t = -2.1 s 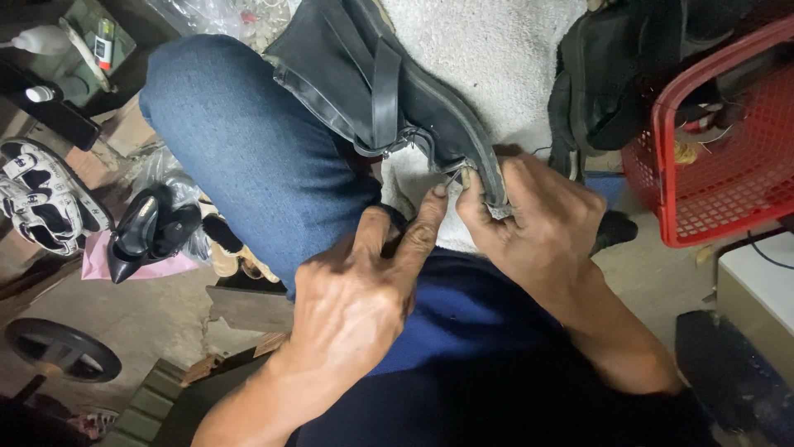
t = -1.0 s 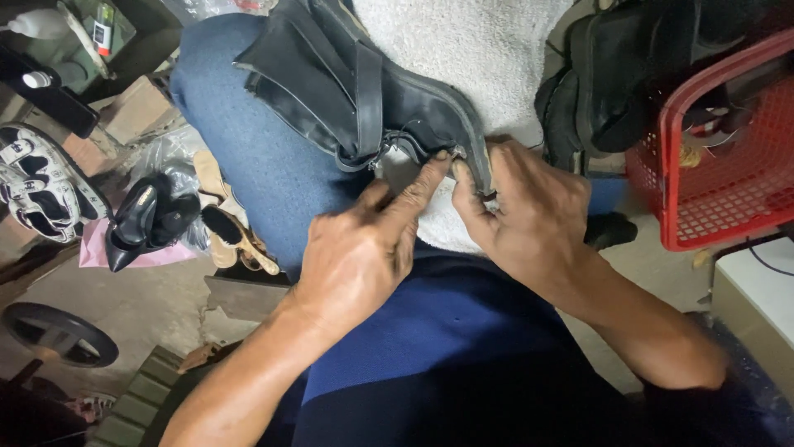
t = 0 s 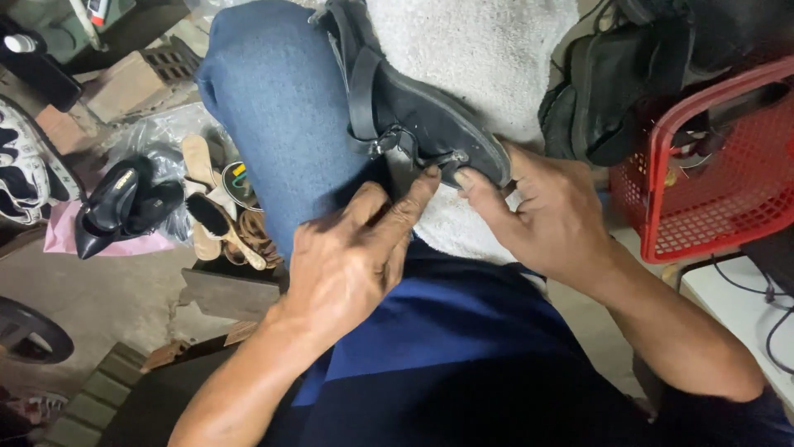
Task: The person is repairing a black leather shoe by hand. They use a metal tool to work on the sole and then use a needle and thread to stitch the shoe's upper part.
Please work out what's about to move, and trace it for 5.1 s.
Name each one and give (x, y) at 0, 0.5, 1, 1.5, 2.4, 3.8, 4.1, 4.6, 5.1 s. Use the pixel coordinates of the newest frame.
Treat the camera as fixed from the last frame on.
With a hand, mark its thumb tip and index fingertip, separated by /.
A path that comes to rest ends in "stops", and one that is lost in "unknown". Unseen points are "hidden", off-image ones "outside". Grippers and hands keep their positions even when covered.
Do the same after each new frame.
wooden-handled stitching awl: (443, 165) (444, 167) (448, 162) (461, 154) (439, 163) (451, 159) (454, 157) (441, 168) (425, 180)
left hand: (397, 218)/(426, 175) (395, 222)/(425, 180) (396, 220)/(431, 172) (391, 210)/(443, 166) (385, 226)/(422, 173) (402, 227)/(437, 172) (404, 219)/(440, 164) (386, 206)/(449, 163) (419, 204)/(414, 164)
right hand: (464, 178)/(469, 170) (472, 180)/(472, 169) (470, 178)/(470, 169) (468, 174)/(473, 151) (462, 181)/(463, 173) (471, 173)/(472, 177) (470, 175)/(467, 168) (470, 174)/(479, 159) (483, 175)/(472, 166)

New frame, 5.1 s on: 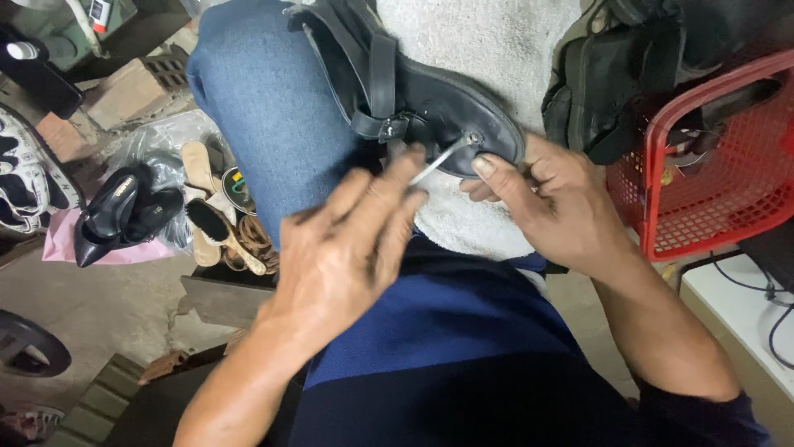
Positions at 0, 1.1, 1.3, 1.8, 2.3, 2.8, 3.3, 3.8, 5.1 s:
black leather sandal: (404, 89) (417, 86) (400, 83) (449, 98) (442, 95) (440, 97) (410, 98) (405, 94) (380, 102)
wooden-handled stitching awl: (424, 174) (423, 182) (469, 205) (436, 233) (480, 196) (484, 160) (442, 150) (447, 140) (389, 175)
thin black thread: hidden (541, 158) (541, 158) (476, 184) hidden hidden hidden hidden (426, 154)
left hand: (418, 198)/(413, 157) (432, 209)/(433, 222) (493, 211)/(505, 205) (436, 252)/(432, 241) (426, 240)/(464, 208) (430, 217)/(468, 178) (393, 214)/(428, 162) (405, 201)/(439, 154) (381, 187)/(365, 192)
right hand: (482, 169)/(471, 161) (482, 193)/(475, 175) (482, 212)/(480, 192) (525, 182)/(504, 183) (523, 183)/(509, 177) (522, 183)/(510, 183) (474, 177)/(478, 165) (466, 173)/(466, 158) (454, 178)/(450, 160)

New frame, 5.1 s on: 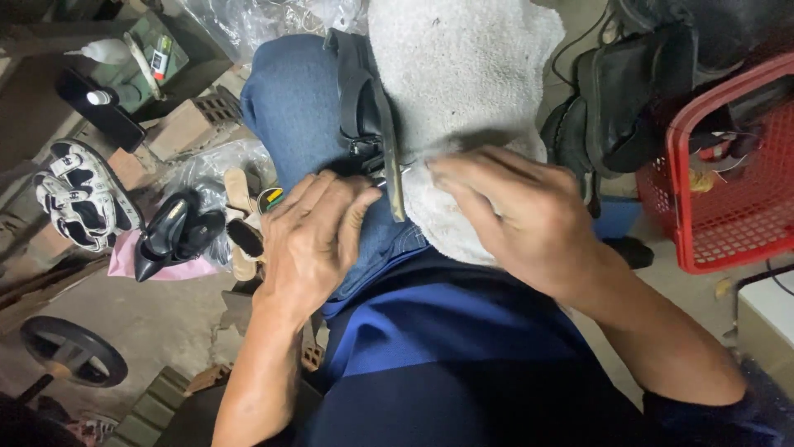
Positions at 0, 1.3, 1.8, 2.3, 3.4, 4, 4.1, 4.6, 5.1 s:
black leather sandal: (372, 118) (352, 133) (352, 133) (405, 135) (401, 138) (367, 135) stops
wooden-handled stitching awl: (385, 181) (272, 254) hidden hidden hidden (264, 219) (266, 218) (263, 213) (289, 211)
thin black thread: (416, 161) hidden (429, 179) hidden (395, 168) (382, 215) (384, 224) (378, 220) (386, 230)
left hand: (377, 192)/(365, 198) (304, 250)/(285, 246) (333, 194)/(315, 224) (372, 134)/(344, 181) (391, 174)/(378, 121) (325, 206)/(333, 204) (326, 206)/(332, 201) (309, 195)/(321, 191) (358, 227)/(370, 194)
right hand: (443, 182)/(436, 165) (453, 206)/(438, 219) (406, 245)/(409, 208) (460, 143)/(435, 115) (413, 163)/(402, 160) (402, 209)/(405, 205) (390, 245)/(394, 246) (369, 249)/(349, 239) (376, 260)/(355, 258)

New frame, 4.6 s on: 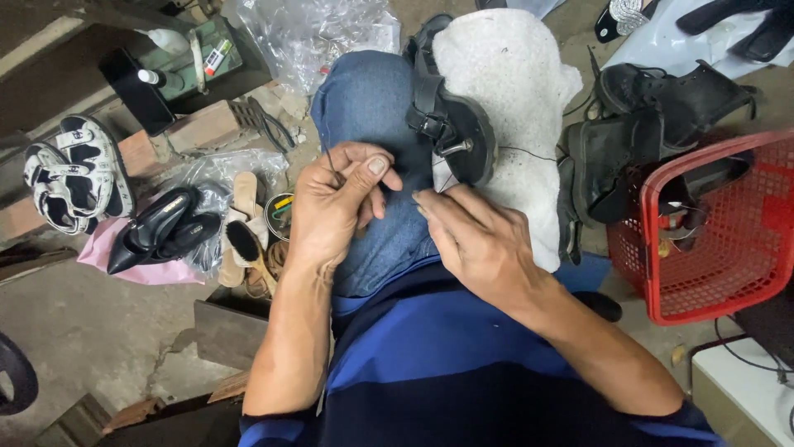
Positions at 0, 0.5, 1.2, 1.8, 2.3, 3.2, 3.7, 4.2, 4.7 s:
wooden-handled stitching awl: (334, 168) (358, 170) (392, 172) (371, 184) (359, 171) (373, 158) (381, 151) (375, 160) (375, 207)
thin black thread: (444, 183) (445, 196) (445, 203) (435, 179) (462, 157) (427, 161) (518, 173) (522, 192) (437, 170)
left hand: (381, 157)/(388, 158) (419, 192)/(425, 172) (422, 166)/(424, 157) (423, 180)/(424, 187) (423, 163)/(412, 131) (413, 151)/(417, 142) (427, 148)/(434, 151) (420, 157)/(429, 163) (424, 192)/(426, 191)
right hand: (431, 208)/(411, 200) (436, 219)/(416, 216) (450, 234)/(437, 223) (440, 212)/(424, 183) (503, 168)/(487, 159) (435, 60)/(426, 4) (589, 212)/(557, 212) (676, 317)/(638, 329) (493, 165)/(507, 108)

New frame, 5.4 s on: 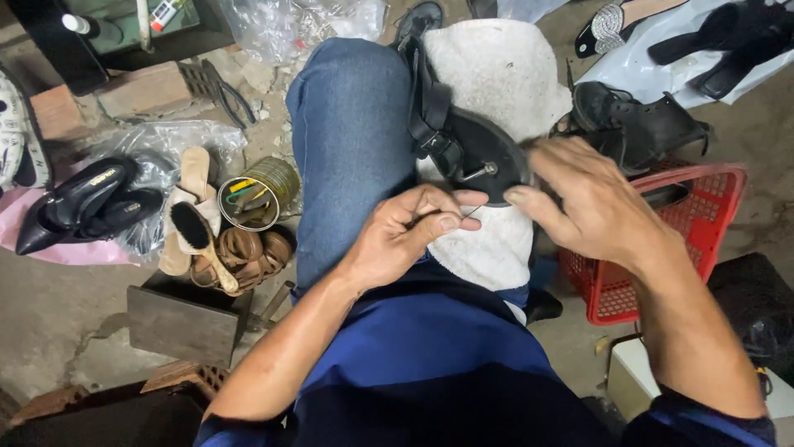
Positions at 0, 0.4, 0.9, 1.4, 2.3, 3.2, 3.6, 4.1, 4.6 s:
black leather sandal: (462, 137) (468, 133) (473, 129) (489, 126) (495, 115) (478, 132) (460, 133) stops
wooden-handled stitching awl: (412, 219) (435, 205) (442, 210) (468, 173) (494, 177) (454, 218) (439, 199) (440, 202) (468, 201)
thin black thread: (471, 212) (488, 205) (497, 200) (518, 192) (518, 192) (489, 213) (481, 189) (534, 147) (495, 189)
left hand: (453, 220)/(458, 229) (472, 211)/(475, 222) (490, 216)/(487, 222) (498, 184)/(517, 165) (525, 159)/(529, 142) (487, 208)/(485, 205) (479, 203)/(474, 204) (482, 214)/(481, 214) (498, 210)/(477, 218)
right hand: (514, 197)/(522, 185) (513, 205)/(519, 205) (523, 196)/(530, 217) (532, 192)/(539, 173) (536, 165)/(572, 200) (524, 182)/(542, 225) (571, 169)/(549, 180) (524, 187)/(527, 192) (545, 214)/(539, 180)

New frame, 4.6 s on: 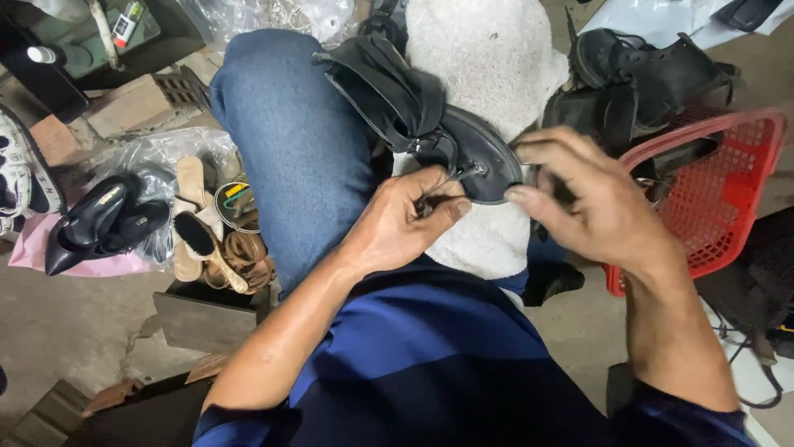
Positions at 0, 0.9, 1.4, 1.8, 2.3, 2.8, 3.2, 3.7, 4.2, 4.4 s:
black leather sandal: (422, 122) (427, 116) (500, 93) (495, 93) (480, 89) (461, 82) (369, 106) (374, 98) (379, 103) (374, 107)
wooden-handled stitching awl: (432, 196) (444, 197) (386, 181) (455, 203) (471, 182) (469, 171) (413, 195) (425, 184) (426, 194) (410, 191)
left hand: (465, 203)/(442, 213) (475, 205)/(469, 208) (379, 214)/(384, 188) (408, 259)/(436, 216) (420, 244)/(461, 191) (419, 219)/(451, 178) (376, 230)/(401, 199) (395, 213)/(419, 184) (403, 212)/(427, 180) (389, 219)/(401, 178)
right hand: (516, 203)/(511, 163) (493, 174)/(520, 210) (513, 175)/(515, 219) (502, 189)/(503, 181) (497, 189)/(504, 182) (486, 183)/(512, 206) (419, 191)/(451, 203) (433, 181)/(465, 206) (436, 185)/(465, 204) (456, 206)/(460, 198)

